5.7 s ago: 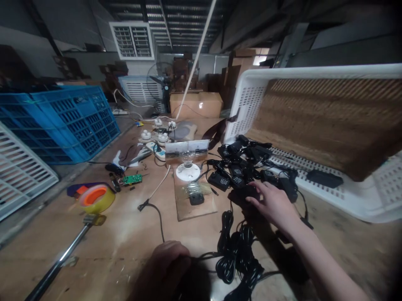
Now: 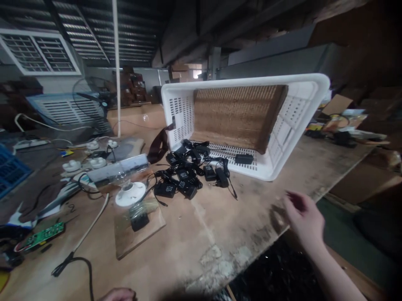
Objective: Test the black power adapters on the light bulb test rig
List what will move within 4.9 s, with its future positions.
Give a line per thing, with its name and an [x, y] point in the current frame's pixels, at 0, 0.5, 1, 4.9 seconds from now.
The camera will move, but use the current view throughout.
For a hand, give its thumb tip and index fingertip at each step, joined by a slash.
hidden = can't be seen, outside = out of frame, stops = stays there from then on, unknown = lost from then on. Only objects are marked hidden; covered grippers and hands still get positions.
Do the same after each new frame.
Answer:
black power adapter: [222, 177] [221, 183] [214, 218] [222, 214]
right hand: [283, 200]/[283, 193] [181, 196]/[182, 197] outside/[124, 294] [219, 167]/[218, 166]

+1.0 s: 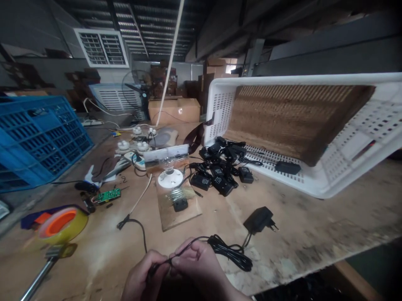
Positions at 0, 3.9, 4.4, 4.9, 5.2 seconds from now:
black power adapter: [288, 168] [288, 168] [293, 169] [245, 190] [245, 191]
right hand: [169, 266]/[176, 260] [262, 169]/[259, 168] [266, 164]/[263, 164] [224, 219]/[213, 218] [200, 229]/[195, 226]

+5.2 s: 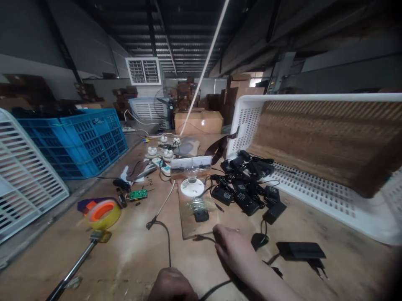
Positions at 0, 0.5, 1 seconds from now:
left hand: [198, 290]/outside [180, 259]/[179, 269] [198, 282]/[191, 286]
right hand: [221, 243]/[216, 239] [195, 255]/[195, 260] [212, 269]/[216, 253]

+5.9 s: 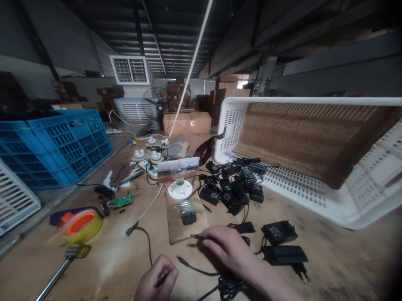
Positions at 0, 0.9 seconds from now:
left hand: [173, 267]/[170, 279] [203, 248]/[204, 253]
right hand: [204, 240]/[201, 241] [220, 202]/[221, 190]

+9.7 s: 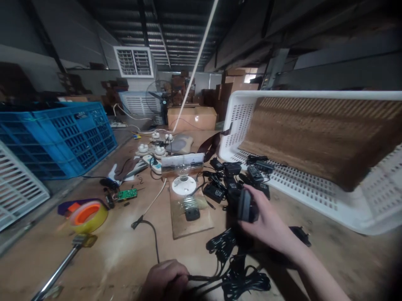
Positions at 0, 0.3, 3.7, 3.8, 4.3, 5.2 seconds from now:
black power adapter: [246, 206] [203, 224] hidden [264, 225] stops
right hand: [241, 217]/[243, 186] [211, 241]/[199, 200] [237, 216]/[229, 218] [232, 221]/[221, 219] [187, 252]/[186, 256] [204, 250]/[181, 244]

